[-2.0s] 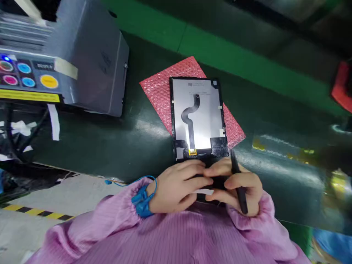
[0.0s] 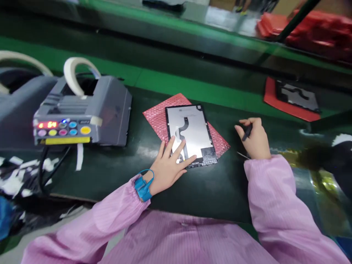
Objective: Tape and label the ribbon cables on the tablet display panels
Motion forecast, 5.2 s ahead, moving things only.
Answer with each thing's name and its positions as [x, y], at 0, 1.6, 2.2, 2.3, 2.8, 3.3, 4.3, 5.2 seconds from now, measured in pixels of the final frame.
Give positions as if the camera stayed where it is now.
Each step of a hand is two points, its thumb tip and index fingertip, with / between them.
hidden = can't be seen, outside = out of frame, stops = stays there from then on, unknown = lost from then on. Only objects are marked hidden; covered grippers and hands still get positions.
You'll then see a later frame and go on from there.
tablet display panel: [190, 136] [153, 54] stops
pink bubble wrap bag: [159, 121] [145, 60] stops
tablet display panel: [297, 96] [199, 142] [183, 122] [184, 120] [173, 113] [171, 111] [170, 114] [171, 117]
pink bubble wrap bag: [286, 105] [206, 177] [200, 150] [201, 148] [196, 131] [197, 125] [195, 122] [175, 129]
black tweezers: [247, 132] [235, 183] [240, 148] [242, 142] [240, 129] [249, 131] [243, 134] [217, 143]
white tape strip: [177, 133] [149, 61] stops
white tape strip: [80, 157] [80, 157] [80, 157] [80, 157] [80, 157] [80, 157] hidden [137, 161]
small yellow tape piece: hidden hidden hidden hidden [224, 129] [224, 129] [222, 130] [193, 142]
right hand: [236, 127]/[245, 127] [231, 171]/[229, 181] [234, 142]/[238, 145] [233, 136]/[239, 140] [229, 128]/[234, 128] [242, 124]/[237, 127] [229, 127]/[236, 134] [202, 141]/[210, 144]

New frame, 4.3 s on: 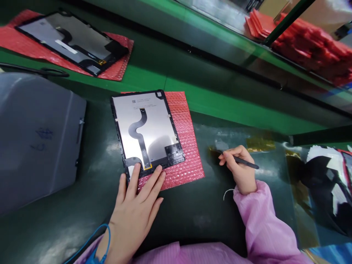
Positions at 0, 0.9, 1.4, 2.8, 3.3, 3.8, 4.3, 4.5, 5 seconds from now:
tablet display panel: [147, 133] [149, 134] [149, 134] [149, 134] [149, 134] [149, 134] [149, 134] [149, 134] [152, 125]
pink bubble wrap bag: [181, 148] [152, 168] [152, 168] [152, 168] [152, 168] [152, 168] [152, 168] [152, 168] [181, 143]
black tweezers: [238, 159] [211, 181] [178, 170] [177, 173] [173, 192] [140, 135] [137, 124] [148, 117] [245, 158]
white tape strip: hidden [74, 236] hidden [140, 187] [144, 207] [83, 163] [89, 151] [86, 144] [128, 126]
small yellow tape piece: [213, 153] [179, 176] [146, 172] [148, 170] [146, 172] [146, 172] [146, 172] [146, 172] [153, 157]
left hand: [155, 196]/[166, 173] [85, 238]/[111, 228] [131, 186]/[147, 166] [132, 183]/[149, 174] [140, 210]/[164, 203] [111, 171]/[130, 165] [126, 166]/[134, 150] [126, 166]/[134, 150] [158, 173]/[169, 155]
right hand: [222, 151]/[228, 157] [191, 178]/[200, 178] [157, 171]/[168, 173] [157, 173]/[166, 174] [147, 211]/[161, 208] [114, 149]/[144, 136] [116, 138]/[137, 126] [132, 123]/[146, 116] [230, 152]/[237, 150]

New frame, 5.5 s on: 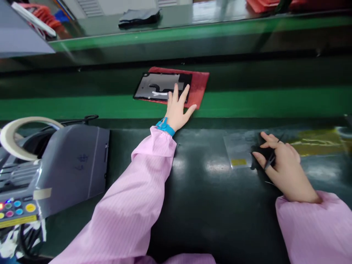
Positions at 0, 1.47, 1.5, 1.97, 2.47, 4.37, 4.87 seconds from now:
tablet display panel: [163, 87] [152, 83] stops
pink bubble wrap bag: [193, 89] [178, 83] stops
black tweezers: [271, 158] [289, 162] [288, 162] [285, 173] [293, 170] hidden hidden
white tape strip: [159, 94] [153, 88] [153, 88] [153, 88] [153, 88] hidden hidden
white tape strip: [43, 230] hidden hidden hidden hidden [30, 238] [45, 242]
left hand: [192, 106]/[184, 89] [223, 167]/[236, 152] [225, 170]/[238, 155] [228, 175]/[241, 160] [228, 173]/[242, 158] [17, 240]/[60, 223] [57, 252]/[86, 247]
right hand: [254, 153]/[259, 150] [273, 151]/[270, 151] [270, 152]/[270, 154] [256, 162]/[268, 169] [266, 158]/[276, 167] unknown

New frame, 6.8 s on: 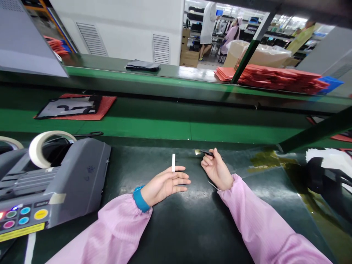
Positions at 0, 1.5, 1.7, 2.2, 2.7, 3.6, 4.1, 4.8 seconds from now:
small yellow tape piece: [197, 152] [204, 139] [203, 138] stops
right hand: [214, 146]/[211, 153] [220, 144]/[215, 147] stops

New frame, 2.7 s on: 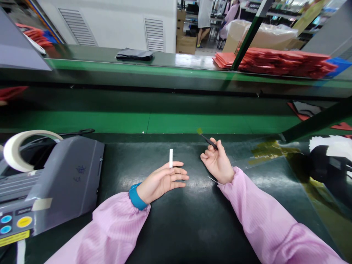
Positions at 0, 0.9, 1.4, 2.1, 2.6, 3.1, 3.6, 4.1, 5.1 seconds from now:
black tweezers: [211, 142] [210, 142] [210, 143] [210, 143] [209, 142] [206, 143] [205, 144] [199, 154] [199, 160]
white tape strip: [171, 158] [171, 158] [171, 158] [171, 158] [171, 158] [171, 158] [171, 158] [174, 155] [179, 157]
small yellow tape piece: [200, 131] [199, 131] [199, 132] [198, 133] [197, 132] [194, 138] [192, 140] [179, 147] [187, 144]
left hand: [177, 169]/[182, 165] [178, 170]/[182, 165] [177, 169]/[182, 165] [178, 169]/[183, 165] [178, 170]/[183, 165] [178, 170]/[182, 165] [178, 170]/[183, 166] [192, 164]/[184, 164] [196, 163]/[188, 170]
right hand: [217, 137]/[213, 140] [219, 137]/[212, 140] [218, 136]/[213, 141] [217, 137]/[212, 141] [214, 139]/[211, 140] [213, 140]/[212, 143] [212, 141]/[210, 144] [194, 154]/[196, 157] [189, 162]/[191, 164]

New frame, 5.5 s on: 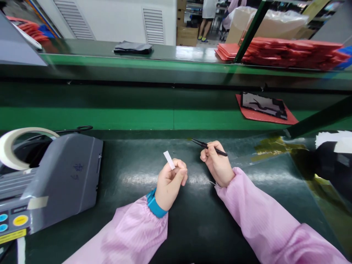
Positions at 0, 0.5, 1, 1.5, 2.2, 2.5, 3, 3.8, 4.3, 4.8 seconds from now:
tablet display panel: [264, 106] [264, 106] [264, 106] [242, 103] [225, 107] [220, 104] [175, 152] [180, 147] stops
pink bubble wrap bag: [262, 115] [262, 115] [262, 115] [240, 112] [219, 113] [213, 111] [152, 156] [154, 150] stops
black tweezers: [210, 147] [209, 146] [234, 148] hidden hidden hidden [183, 185] [209, 170] [208, 172] [206, 173]
white tape strip: [169, 160] [171, 153] [172, 156] [163, 160] [159, 151] [159, 152] [136, 155] [163, 191] [175, 190] [176, 192]
small yellow tape piece: [189, 139] [189, 139] hidden hidden hidden hidden [185, 160] [186, 172] [184, 174] [183, 175]
left hand: [188, 166]/[181, 168] [187, 159]/[183, 164] [184, 166]/[178, 175] [173, 174]/[172, 179] [169, 160]/[172, 158] [169, 163]/[173, 157] [157, 161]/[148, 142] [164, 190]/[176, 174] [171, 186]/[184, 170] [172, 187]/[184, 170]
right hand: [209, 146]/[208, 149] [209, 143]/[208, 147] [222, 148]/[223, 142] [265, 127]/[260, 123] [240, 125]/[240, 121] [236, 122]/[234, 121] [176, 188]/[172, 187] [203, 167]/[210, 171] [201, 174]/[208, 174] [198, 175]/[207, 175]

